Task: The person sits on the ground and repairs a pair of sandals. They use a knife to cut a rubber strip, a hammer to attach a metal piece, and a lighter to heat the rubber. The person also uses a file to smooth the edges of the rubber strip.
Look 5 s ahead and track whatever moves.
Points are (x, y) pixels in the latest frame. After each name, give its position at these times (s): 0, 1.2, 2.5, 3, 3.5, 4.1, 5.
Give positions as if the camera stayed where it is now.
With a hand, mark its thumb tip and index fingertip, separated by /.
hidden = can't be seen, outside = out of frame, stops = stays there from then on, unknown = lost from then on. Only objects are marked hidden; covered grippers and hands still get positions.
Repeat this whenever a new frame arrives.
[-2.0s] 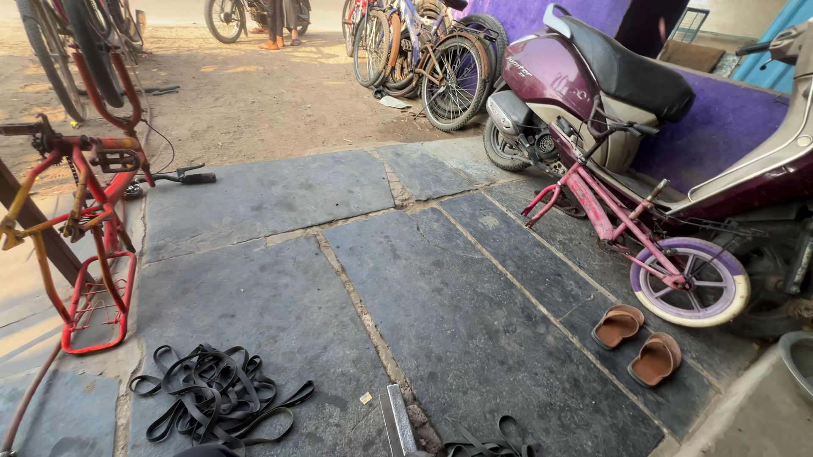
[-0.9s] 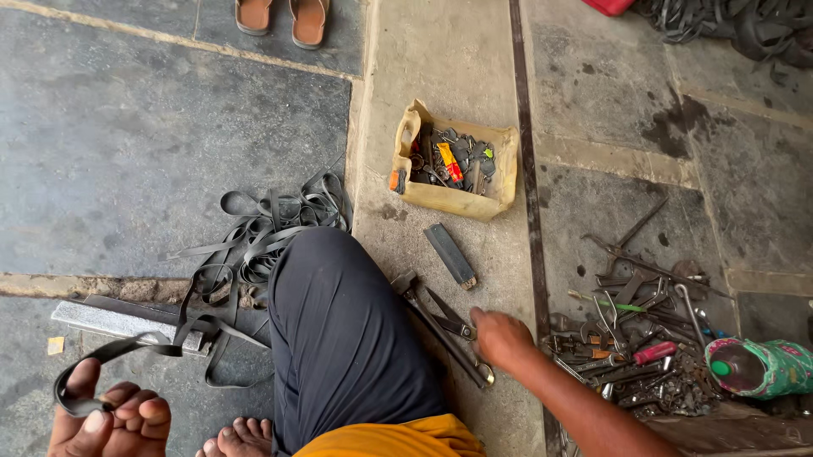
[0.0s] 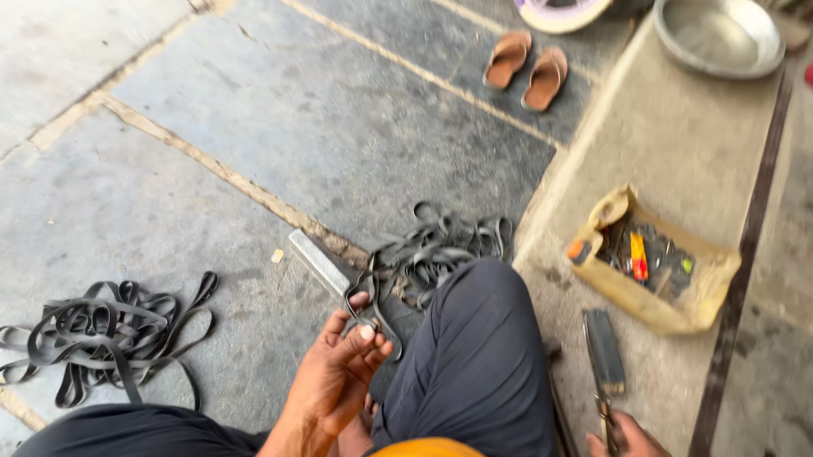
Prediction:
metal scissors with brass handles: (602, 404) (360, 327) hidden hidden hidden hidden hidden
black rubber strip: (357, 311) (318, 319) hidden hidden (297, 328) (159, 306) hidden
left hand: (368, 326)/(364, 297) (344, 315)/(338, 308) unknown
right hand: (588, 410)/(607, 385) (386, 368)/(393, 330) unknown

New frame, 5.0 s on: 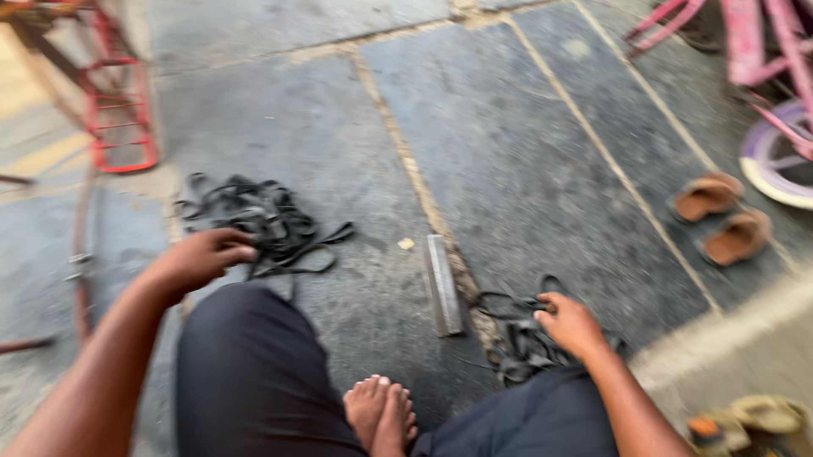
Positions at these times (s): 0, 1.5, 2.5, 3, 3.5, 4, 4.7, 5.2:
black rubber strip: hidden (573, 265) (454, 278) (397, 259) (573, 299) (632, 332) (589, 343) (546, 363)
left hand: (248, 253)/(247, 245) (588, 242)/(583, 247) (295, 246)/(283, 253) (218, 213)/(215, 214) unknown
right hand: (532, 312)/(537, 294) (592, 241)/(584, 247) (650, 316)/(649, 321) (621, 329)/(616, 321) (730, 290)/(732, 284) (672, 303)/(648, 289) (610, 295)/(595, 283) (584, 330)/(573, 300)

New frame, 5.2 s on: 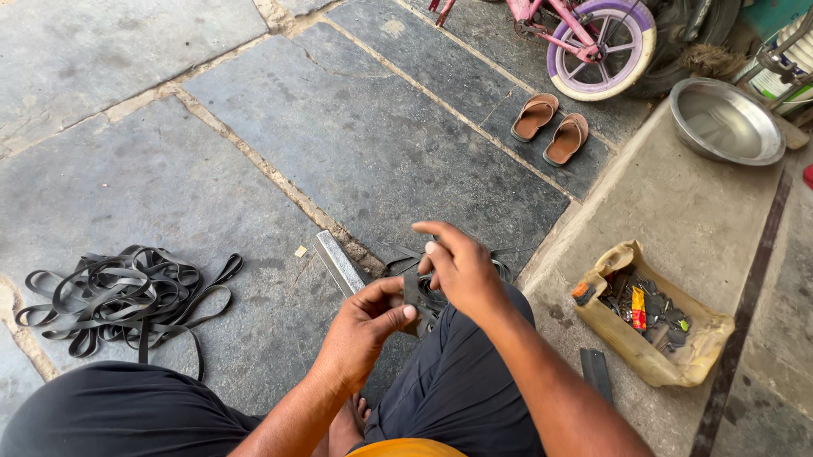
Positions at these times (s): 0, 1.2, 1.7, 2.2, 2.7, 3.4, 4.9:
metal scissors with brass handles: (584, 416) (584, 416) (584, 416) (584, 416) (584, 416) (584, 416) (459, 338)
black rubber strip: (412, 289) (396, 284) (396, 290) (400, 294) (397, 295) (410, 305) (392, 286)
left hand: (412, 312)/(417, 289) (401, 300)/(409, 286) (405, 307)/(407, 281) (413, 312)/(412, 287) (409, 311)/(412, 294) (398, 320)/(403, 307) (408, 302)/(405, 280)
right hand: (430, 249)/(416, 228) (417, 305)/(413, 300) (416, 309)/(414, 310) (425, 312)/(422, 308) (425, 319)/(427, 310) (454, 345)/(453, 323) (449, 391)/(472, 345)

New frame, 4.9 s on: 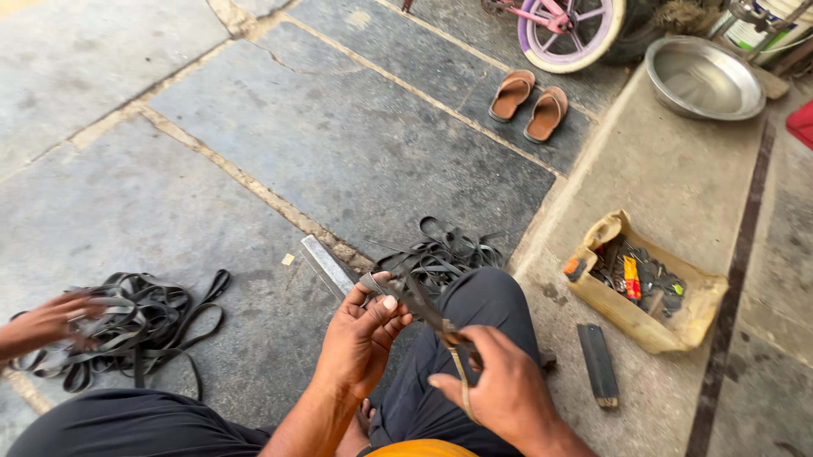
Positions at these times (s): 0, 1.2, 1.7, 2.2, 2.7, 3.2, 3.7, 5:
metal scissors with brass handles: (443, 330) (429, 342) (587, 391) (564, 386) stops
black rubber strip: (373, 284) (378, 297) (385, 309) (356, 324) (357, 307) (379, 296) (379, 303) (313, 297)
left hand: (391, 299)/(387, 277) (397, 309)/(393, 297) (374, 300)/(389, 315) (360, 310)/(355, 333) (341, 326)/(340, 303) (352, 322)/(359, 321) (356, 329)/(344, 317) (284, 305)/(285, 300)
right hand: (439, 383)/(460, 335) (432, 368)/(441, 352) (583, 418)/(611, 407) (476, 348)/(472, 319) (355, 286)/(346, 287) (390, 267)/(378, 278) (416, 267)/(404, 277) unknown

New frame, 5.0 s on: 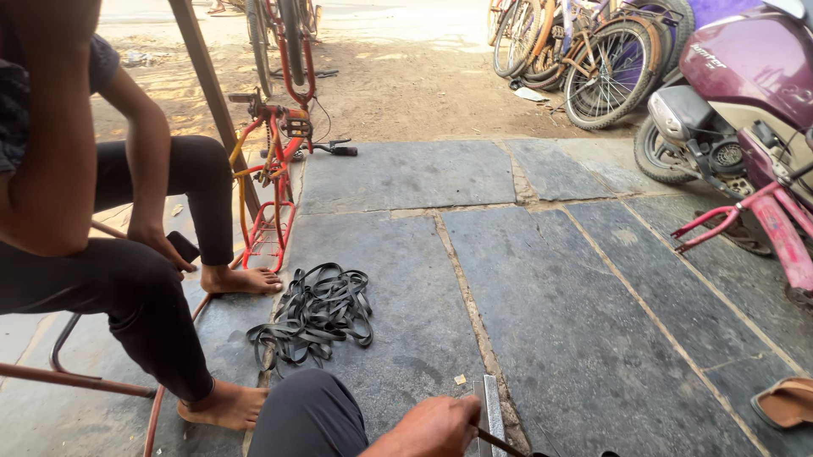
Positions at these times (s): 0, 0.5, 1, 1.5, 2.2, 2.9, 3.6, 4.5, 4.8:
black rubber strip: (499, 443) (430, 406) (423, 398) (421, 417) outside (500, 447) outside outside outside
left hand: (474, 429)/(474, 425) (361, 371)/(360, 370) (305, 333)/(289, 337) (305, 336)/(313, 326) outside (387, 391)/(375, 394) outside outside (455, 453)/outside

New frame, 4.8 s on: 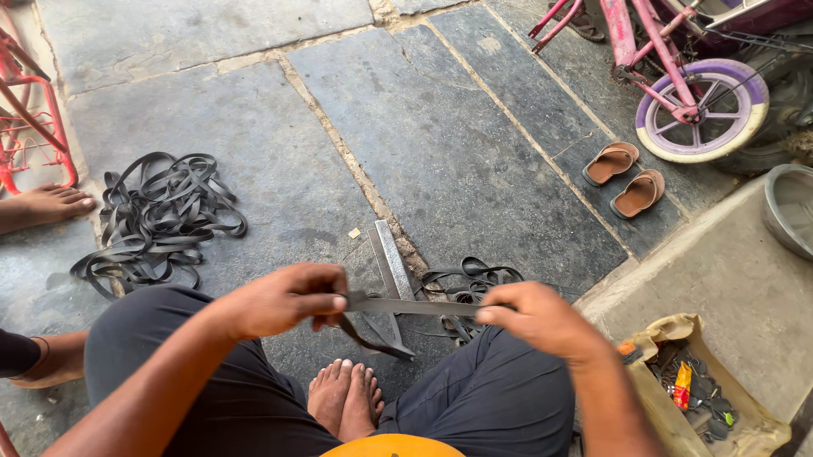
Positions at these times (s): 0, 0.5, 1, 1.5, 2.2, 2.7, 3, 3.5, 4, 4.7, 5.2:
black rubber strip: (409, 306) (430, 292) (427, 303) (421, 307) (419, 308) (420, 306) (435, 279) (407, 246) (429, 273) (381, 293) (373, 352)
left hand: (347, 305)/(335, 314) (322, 311)/(310, 320) (421, 312)/(411, 326) (413, 313)/(402, 326) (411, 315)/(404, 327) (420, 315)/(410, 326) (360, 301)/(360, 296) (164, 211)/(149, 207) (158, 220)/(106, 175) (155, 286)/(155, 261) (119, 272)/(118, 260)
right hand: (474, 317)/(480, 322) (547, 278)/(543, 277) (440, 297)/(430, 299) (439, 302)/(418, 303) (424, 316)/(415, 309) (427, 311)/(418, 307) (526, 254)/(526, 252) (716, 271)/(720, 268) (675, 298)/(678, 296) (550, 284)/(548, 282) (452, 334)/(447, 328)

